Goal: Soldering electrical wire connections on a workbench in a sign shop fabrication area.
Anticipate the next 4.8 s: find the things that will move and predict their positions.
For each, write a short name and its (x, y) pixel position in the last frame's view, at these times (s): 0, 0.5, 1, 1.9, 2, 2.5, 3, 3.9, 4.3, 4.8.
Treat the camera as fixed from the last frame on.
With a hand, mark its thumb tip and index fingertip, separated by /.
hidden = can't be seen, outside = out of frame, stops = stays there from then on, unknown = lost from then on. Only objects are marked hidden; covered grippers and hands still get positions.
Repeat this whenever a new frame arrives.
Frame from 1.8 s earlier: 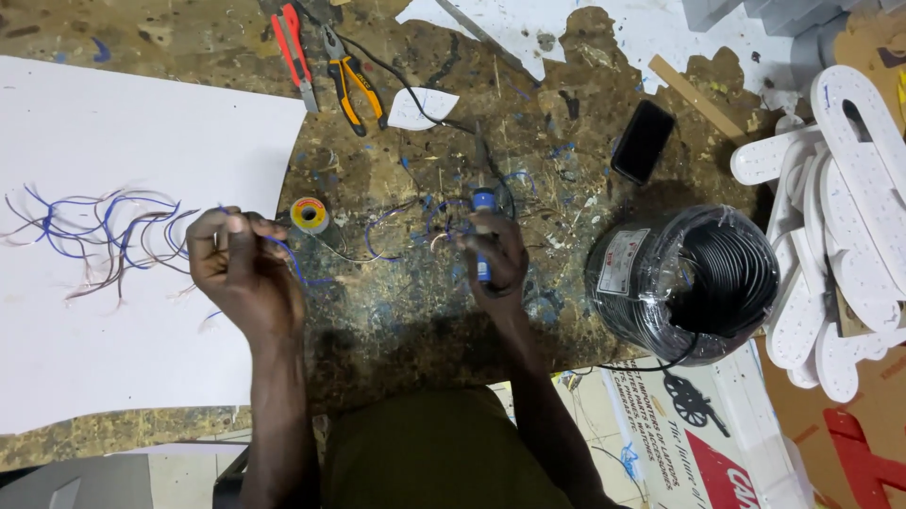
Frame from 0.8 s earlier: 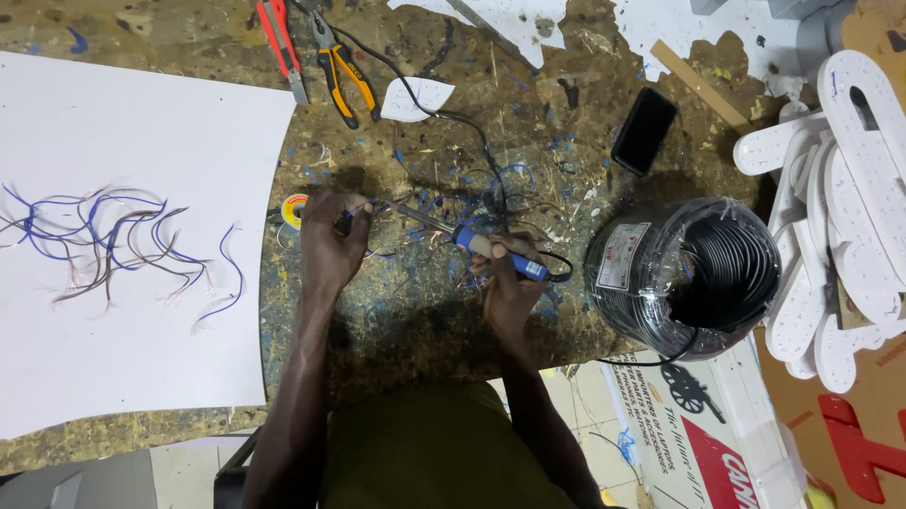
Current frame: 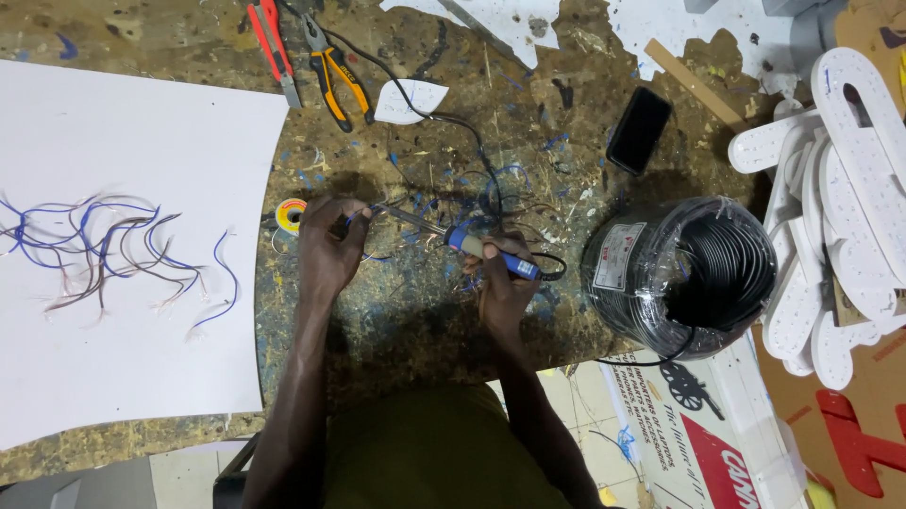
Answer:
blue and grey soldering iron: (464, 242) (463, 243) (463, 242) (467, 241) (459, 241) (446, 246) (504, 228) (494, 237) (475, 242) (467, 240)
short blue wire: (368, 211) (366, 212) (367, 212) (297, 254) (281, 248) (217, 239) (186, 274) stops
short brown wire: hidden hidden hidden hidden hidden hidden (382, 164) (320, 175) (364, 214) (366, 211)
left hand: (368, 215)/(365, 213) (370, 214)/(367, 209) (370, 217)/(369, 215) (303, 258)/(303, 254) (283, 254)/(281, 251) (196, 237)/(191, 230) (374, 162)/(364, 159) (320, 169)/(317, 166) (359, 213)/(363, 202) (360, 213)/(366, 209)
right hand: (488, 252)/(484, 250) (486, 253)/(485, 251) (486, 252)/(485, 249) (495, 245)/(497, 243) (488, 245)/(490, 245) (473, 248)/(473, 245) (531, 233)/(529, 234) (524, 240)/(521, 241) (503, 247)/(501, 246) (494, 246)/(495, 245)

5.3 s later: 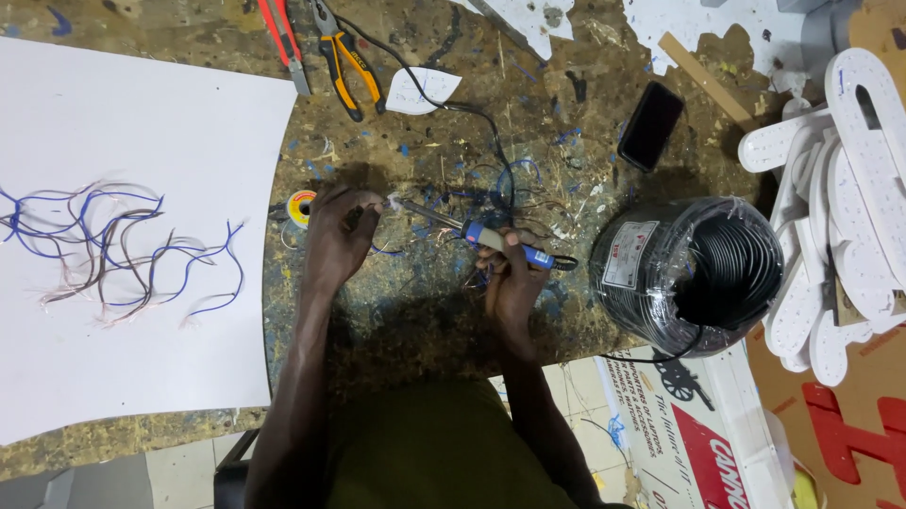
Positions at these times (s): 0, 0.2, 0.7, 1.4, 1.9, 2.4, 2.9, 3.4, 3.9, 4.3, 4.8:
blue and grey soldering iron: (483, 235) (482, 235) (483, 236) (479, 236) (481, 237) (485, 235) (471, 240) (508, 231) (536, 221) (523, 226) (510, 231)
short brown wire: (381, 206) (383, 206) (382, 205) (382, 208) (383, 209) (368, 223) (233, 239) (235, 245) stops
short blue wire: (371, 234) (371, 234) (371, 234) (371, 234) (371, 234) (371, 234) (371, 234) (371, 234) (371, 234) (371, 234) (334, 191)
left hand: (380, 209)/(381, 202) (379, 207)/(383, 202) (379, 209)/(382, 203) (380, 210)/(383, 204) (381, 210)/(384, 203) (369, 226)/(369, 218) (257, 227)/(253, 225) (256, 209)/(245, 197) (385, 187)/(405, 178) (401, 208)/(407, 199) (307, 157)/(309, 160)
right hand: (509, 239)/(509, 238) (508, 240)/(506, 238) (509, 240)/(504, 236) (507, 241)/(502, 235) (506, 240)/(503, 236) (511, 240)/(510, 238) (500, 241)/(492, 238) (537, 235)/(530, 232) (564, 228)/(561, 232) (549, 234)/(548, 234) (539, 238)/(536, 238)

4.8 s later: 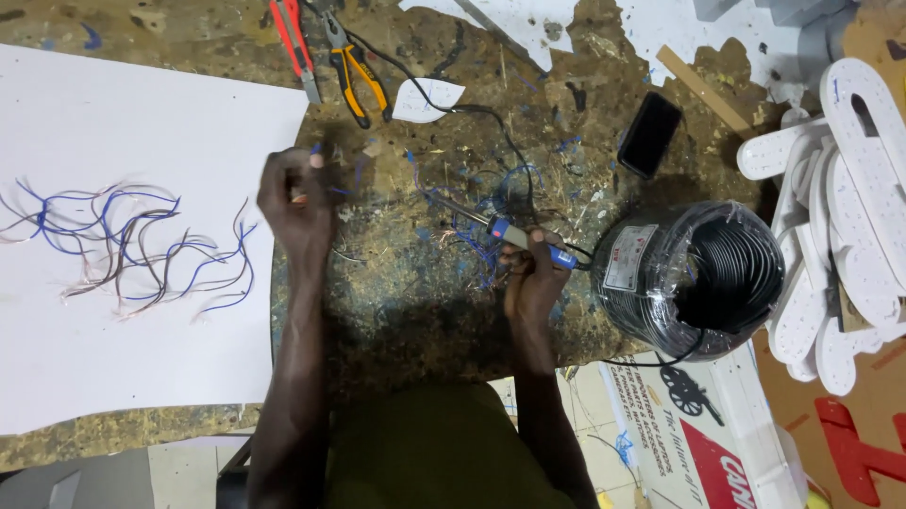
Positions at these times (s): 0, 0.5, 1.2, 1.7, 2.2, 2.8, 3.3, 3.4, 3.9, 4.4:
blue and grey soldering iron: (508, 232) (486, 238) (473, 235) (471, 236) (469, 235) (471, 235) (473, 237) (471, 239) (525, 220) (546, 234)
short blue wire: (337, 189) (377, 209) (380, 207) (381, 208) (380, 208) (379, 209) (285, 255) (259, 266) (258, 263) (257, 259)
left hand: (311, 156)/(314, 159) (380, 212)/(375, 215) (374, 214)/(366, 219) (375, 214)/(369, 219) (375, 213)/(370, 221) (379, 215)/(366, 221) (264, 219)/(266, 218) (237, 223)/(233, 221) (267, 184)/(272, 190) (450, 178)/(460, 175)
right hand: (536, 239)/(533, 238) (516, 239)/(514, 239) (499, 238)/(496, 235) (497, 240)/(495, 236) (495, 238)/(492, 235) (496, 239)/(492, 237) (500, 240)/(498, 238) (497, 241)/(494, 240) (551, 221)/(552, 228) (571, 243)/(569, 246)

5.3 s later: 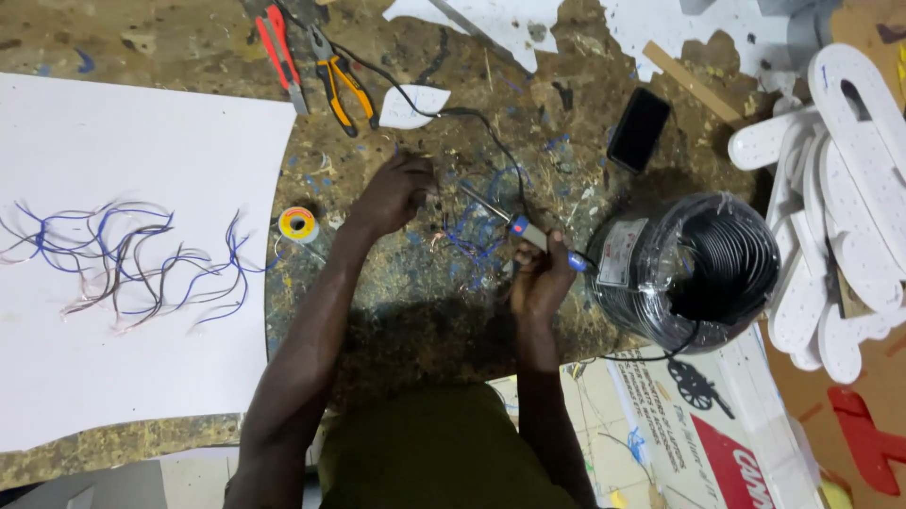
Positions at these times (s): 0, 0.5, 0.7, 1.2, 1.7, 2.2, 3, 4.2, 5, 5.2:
blue and grey soldering iron: (525, 230) (488, 243) (472, 247) (461, 248) (460, 249) (458, 249) (464, 248) (493, 238) (555, 237) (544, 233)
short brown wire: (429, 191) (359, 183) (363, 213) (367, 219) (369, 220) (370, 222) (368, 222) (189, 237) stops
left hand: (437, 193)/(438, 190) (355, 189)/(361, 186) (374, 213)/(374, 210) (362, 222)/(365, 223) (363, 226)/(365, 225) (367, 229)/(367, 227) (361, 230)/(366, 224) (209, 242)/(143, 208) (469, 221)/(470, 219) (465, 229)/(465, 223)
right hand: (554, 234)/(552, 238) (513, 243)/(510, 244) (498, 246)/(498, 246) (486, 249)/(484, 248) (485, 249)/(485, 249) (485, 249)/(481, 248) (490, 248)/(491, 249) (522, 235)/(517, 233) (581, 249)/(578, 254) (573, 246)/(568, 247)

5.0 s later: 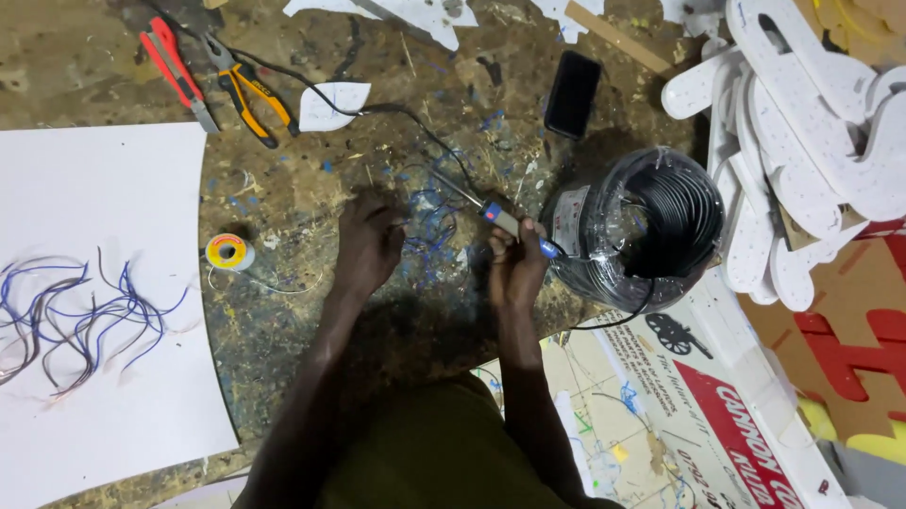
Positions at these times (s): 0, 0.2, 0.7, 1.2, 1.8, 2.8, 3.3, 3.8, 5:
blue and grey soldering iron: (500, 216) (488, 214) (415, 240) (400, 247) (397, 247) (398, 248) (403, 246) (415, 237) (460, 223)
short blue wire: (413, 233) (393, 236) (332, 271) (337, 274) (337, 274) (336, 276) (321, 286) (180, 292) (176, 258)
left hand: (404, 215)/(406, 213) (397, 226)/(396, 220) (297, 241)/(294, 241) (295, 241)/(296, 241) (291, 241)/(293, 240) (293, 244)/(295, 244) (278, 254)/(279, 252) (129, 277)/(130, 277) (292, 267)/(292, 290)
right hand: (527, 224)/(525, 229) (519, 222)/(515, 224) (443, 235)/(445, 237) (426, 243)/(422, 242) (422, 243)/(415, 241) (424, 244)/(418, 241) (428, 238)/(425, 239) (440, 231)/(434, 231) (487, 224)/(490, 229)

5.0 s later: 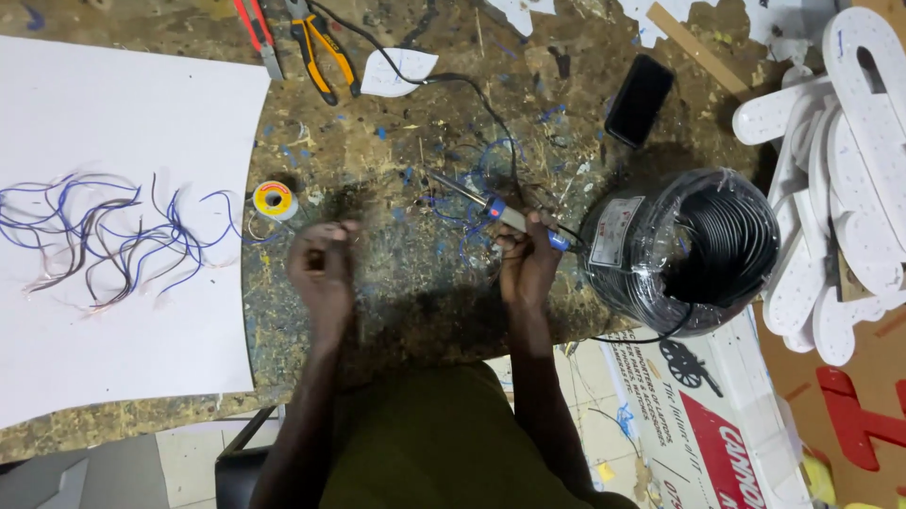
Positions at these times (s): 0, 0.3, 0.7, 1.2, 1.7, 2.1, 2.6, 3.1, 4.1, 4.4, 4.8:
blue and grey soldering iron: (504, 212) (468, 221) (447, 226) (439, 226) (437, 225) (436, 227) (434, 227) (433, 227) (443, 230) (430, 229) (437, 225)
short brown wire: (357, 226) (335, 209) (341, 206) (341, 208) (339, 208) (337, 209) (335, 209) (334, 209) (240, 243) (156, 236) hidden
left hand: (337, 225)/(334, 247) (326, 205)/(325, 202) (333, 207)/(337, 199) (334, 213)/(339, 204) (333, 210)/(333, 202) (328, 209)/(331, 200) (326, 209)/(329, 201) (324, 210)/(328, 205) (218, 241)/(220, 249) (87, 258)/(90, 256) (164, 225)/(176, 222)
right hand: (531, 218)/(534, 223) (496, 220)/(499, 223) (473, 226)/(470, 224) (467, 227)/(464, 221) (464, 228)/(460, 222) (462, 230)/(459, 222) (459, 230)/(455, 222) (459, 230)/(456, 224) (470, 230)/(465, 227) (456, 230)/(450, 226) (465, 230)/(460, 228)

